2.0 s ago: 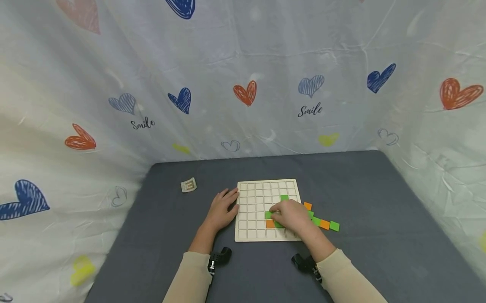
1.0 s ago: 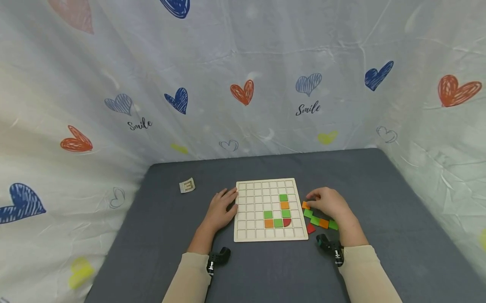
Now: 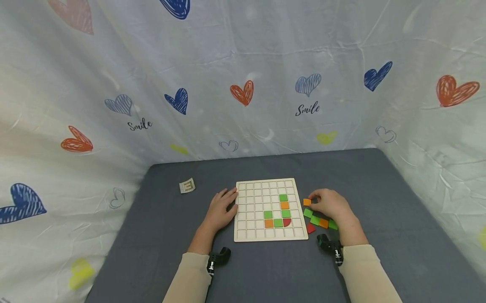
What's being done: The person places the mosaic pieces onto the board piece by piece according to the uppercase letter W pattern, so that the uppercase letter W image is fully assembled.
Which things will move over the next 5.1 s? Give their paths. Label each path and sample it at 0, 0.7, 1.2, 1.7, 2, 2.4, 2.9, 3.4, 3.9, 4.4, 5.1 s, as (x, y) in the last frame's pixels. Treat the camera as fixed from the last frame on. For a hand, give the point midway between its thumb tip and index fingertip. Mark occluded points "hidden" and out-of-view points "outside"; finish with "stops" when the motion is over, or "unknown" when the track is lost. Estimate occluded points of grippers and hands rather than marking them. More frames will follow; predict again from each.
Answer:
orange square tile: (307, 202) (303, 193) (277, 197) (267, 206) stops
green square tile: (308, 213) (308, 213) (308, 213) (308, 213) (308, 213) (308, 213) (308, 213) (307, 213) (308, 210) (304, 198) (268, 204)
right hand: (308, 204) (303, 194) (279, 198) (266, 207) (267, 207) (267, 206) (292, 191) (307, 213) (309, 215) (304, 201) (270, 208)

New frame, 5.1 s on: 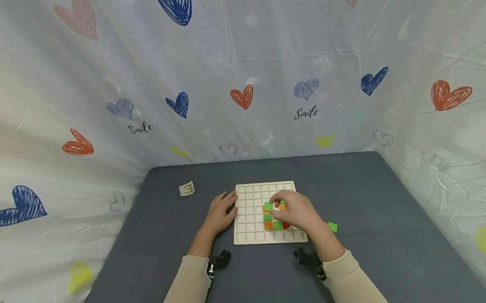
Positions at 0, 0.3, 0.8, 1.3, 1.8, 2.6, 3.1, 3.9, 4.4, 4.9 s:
green square tile: (268, 206) (258, 218) (259, 227) stops
red quarter-circle tile: (310, 231) (310, 231) (310, 231) (310, 231) (310, 231) (311, 232) (313, 235) (293, 218) (266, 218) (250, 225)
right hand: (269, 210) (258, 220) (259, 228) (258, 227) (284, 219) (308, 236) (313, 239) (293, 222) (265, 222) (250, 228)

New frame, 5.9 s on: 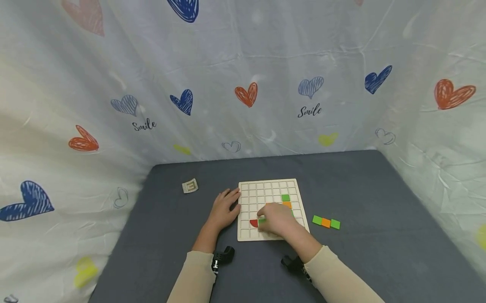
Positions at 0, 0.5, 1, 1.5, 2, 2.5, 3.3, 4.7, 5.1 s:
green square tile: hidden hidden (318, 219) (317, 220) (311, 215) (287, 207) (255, 213) stops
right hand: (257, 224) (284, 217) (313, 220) (320, 222) (315, 218) (290, 209) (257, 214) (268, 211) (291, 210)

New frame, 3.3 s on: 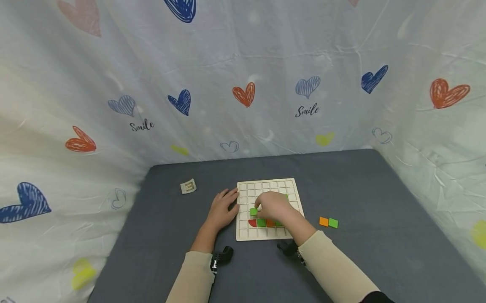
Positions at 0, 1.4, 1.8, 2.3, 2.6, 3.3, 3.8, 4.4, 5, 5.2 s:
orange square tile: (323, 221) (323, 221) (323, 221) (323, 221) (323, 222) (320, 216) (304, 203) (275, 198) (254, 204) (252, 206)
right hand: (255, 214) (267, 211) (289, 209) (319, 220) (326, 225) (322, 219) (305, 205) (276, 199) (254, 205) (252, 207)

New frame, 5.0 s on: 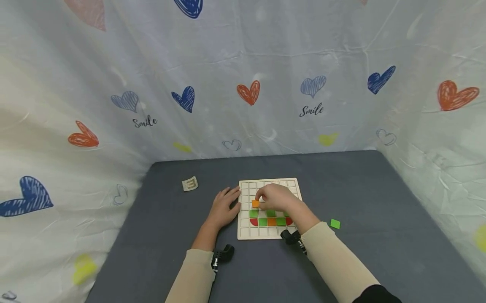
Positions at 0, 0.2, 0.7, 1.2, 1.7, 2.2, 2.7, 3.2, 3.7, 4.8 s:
green square tile: (335, 224) (335, 224) (335, 224) (335, 224) (335, 224) (335, 224) (335, 224) (336, 224) (335, 223) (293, 194)
right hand: (256, 205) (254, 206) (253, 206) (252, 206) (252, 206) (275, 204) (314, 210) (336, 226) (336, 225) (294, 195)

